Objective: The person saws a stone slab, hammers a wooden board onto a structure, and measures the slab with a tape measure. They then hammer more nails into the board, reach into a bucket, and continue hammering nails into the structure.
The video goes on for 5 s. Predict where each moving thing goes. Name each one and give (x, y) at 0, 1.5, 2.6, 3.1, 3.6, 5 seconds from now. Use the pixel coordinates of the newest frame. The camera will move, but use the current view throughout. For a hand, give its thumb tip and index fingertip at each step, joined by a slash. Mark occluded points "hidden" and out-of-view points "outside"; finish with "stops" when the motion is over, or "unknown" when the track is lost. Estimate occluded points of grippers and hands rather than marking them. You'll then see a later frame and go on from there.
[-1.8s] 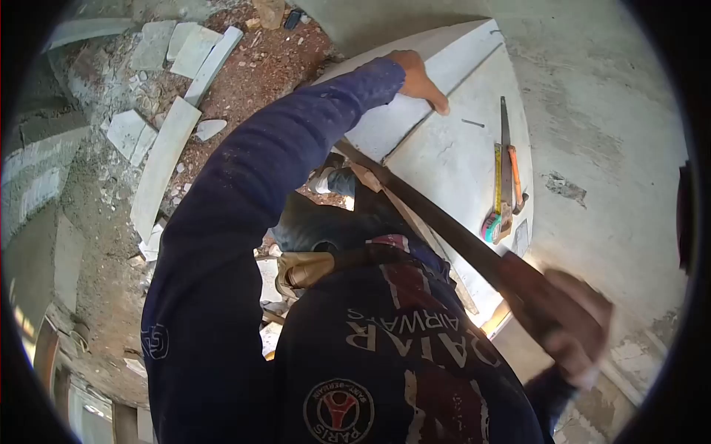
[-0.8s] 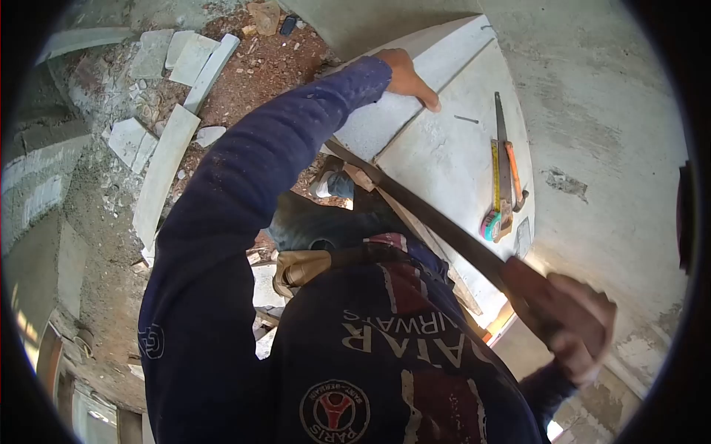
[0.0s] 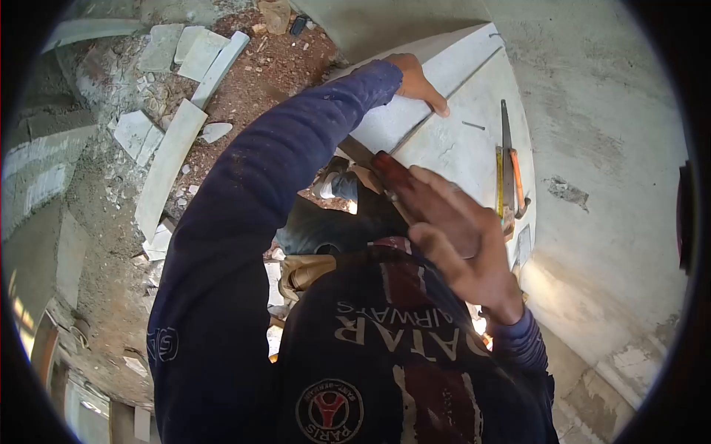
hand saw with dark red handle: (380, 166) (469, 241) (372, 163) (400, 190) (371, 158) (374, 190)
left hand: (439, 111)/(404, 76) (444, 116)/(409, 86) (441, 111)/(405, 84) (444, 117)/(419, 90) (438, 114)/(407, 83) (437, 115)/(403, 67)
right hand: (423, 223)/(417, 164) (555, 339)/(554, 264) (418, 220)/(414, 166) (461, 259)/(453, 198) (408, 205)/(401, 156) (387, 235)/(395, 177)

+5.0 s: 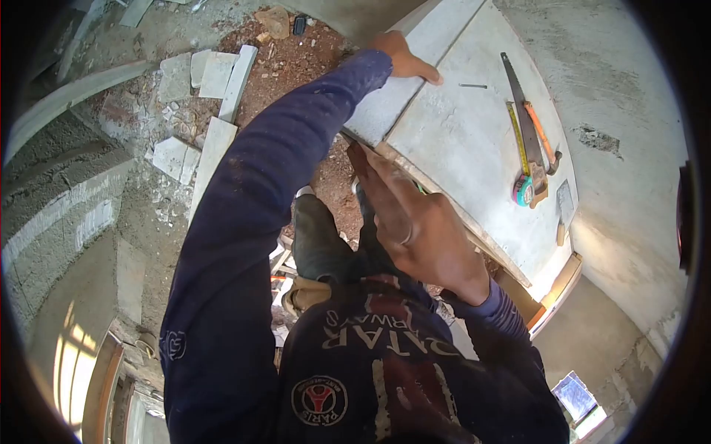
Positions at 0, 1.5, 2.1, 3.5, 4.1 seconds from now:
hand saw with dark red handle: (364, 169) (379, 165) (360, 169) (363, 151) (354, 144)
left hand: (436, 83)/(396, 44) (347, 174)/(345, 168) (274, 181)/(262, 173) (434, 99)/(403, 34) (434, 90)/(402, 23)
right hand: (386, 207)/(380, 154) (363, 166)/(348, 102) (406, 180)/(397, 131) (435, 199)/(416, 160) (408, 180)/(388, 142)

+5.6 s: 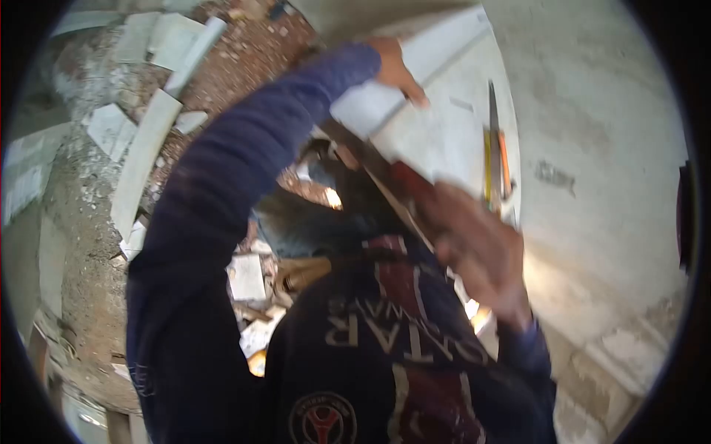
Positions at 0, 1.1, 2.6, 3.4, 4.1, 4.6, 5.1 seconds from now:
hand saw with dark red handle: (389, 174) (358, 144) (361, 148) (362, 149) (413, 192) (380, 171) (369, 153)
right hand: (455, 259)/(440, 199) (415, 220)/(411, 155) (416, 229)/(421, 169) (416, 230)/(420, 159) (473, 271)/(472, 216) (428, 252)/(431, 188) (424, 216)/(428, 162)

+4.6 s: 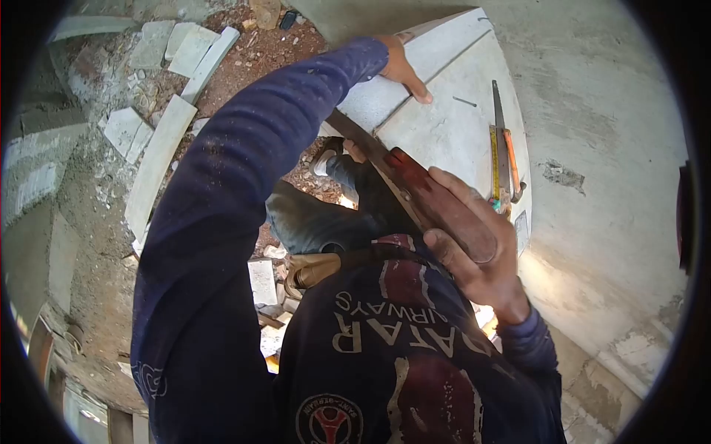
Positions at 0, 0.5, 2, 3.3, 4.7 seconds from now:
hand saw with dark red handle: (383, 159) (375, 145) (376, 154) (382, 178) (381, 162)
right hand: (432, 237)/(434, 175) (428, 204)/(431, 153) (432, 224)/(427, 162) (408, 258)/(413, 208) (429, 226)/(432, 172)

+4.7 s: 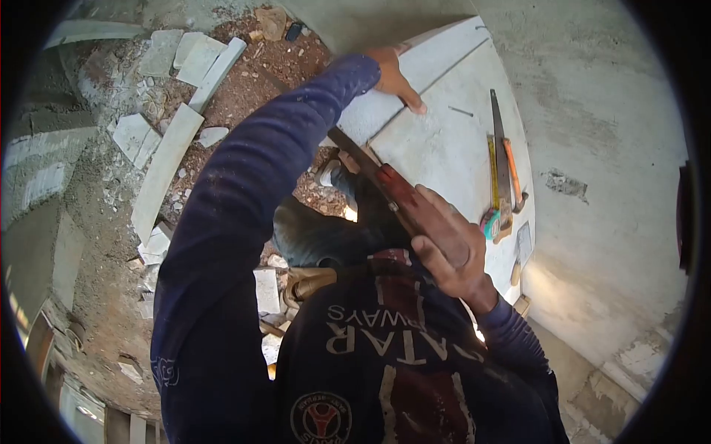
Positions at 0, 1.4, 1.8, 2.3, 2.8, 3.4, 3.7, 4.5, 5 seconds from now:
hand saw with dark red handle: (373, 172) (362, 160) (410, 202) (367, 171) (367, 171) (362, 159) (434, 216) (345, 245) (418, 287)
left hand: (419, 106)/(399, 41) (420, 120)/(399, 57) (416, 111)/(399, 45) (418, 120)/(400, 51) (415, 116)/(401, 51) (416, 107)/(398, 43) (417, 114)/(398, 49) (416, 114)/(394, 49) (196, 79)/(193, 80)
right hand: (420, 236)/(423, 181) (409, 235)/(403, 186) (472, 291)/(476, 228) (422, 241)/(404, 191) (415, 250)/(411, 198) (403, 226)/(401, 178) (476, 294)/(481, 231) (394, 304)/(382, 254) (435, 330)/(444, 282)

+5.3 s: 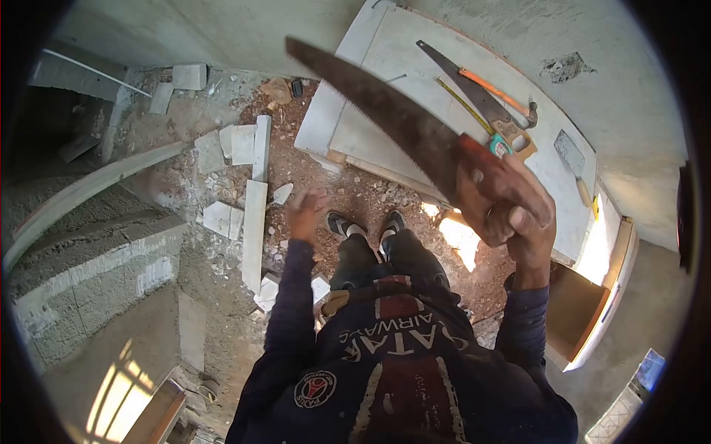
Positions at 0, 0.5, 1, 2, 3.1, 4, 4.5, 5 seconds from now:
hand saw with dark red handle: (428, 142) (539, 150) (564, 157) (540, 147) stops
long thin white stone slab: (253, 235) (253, 235) (253, 235) (253, 235) (232, 229) (176, 164) (261, 81) (301, 66)
left hand: (312, 191)/(316, 185) (331, 164)/(328, 159) (330, 179)/(327, 174) (266, 260)/(267, 265) (242, 252)/(243, 250) (248, 218)/(231, 207) (218, 164)/(219, 144) (269, 139)/(271, 116)
right hand: (514, 214)/(500, 163) (593, 242)/(584, 202) (563, 214)/(580, 195) (334, 124)/(341, 88) (241, 161)/(234, 135) (172, 143)/(165, 131) (251, 86)/(238, 74) (479, 70)/(494, 64)

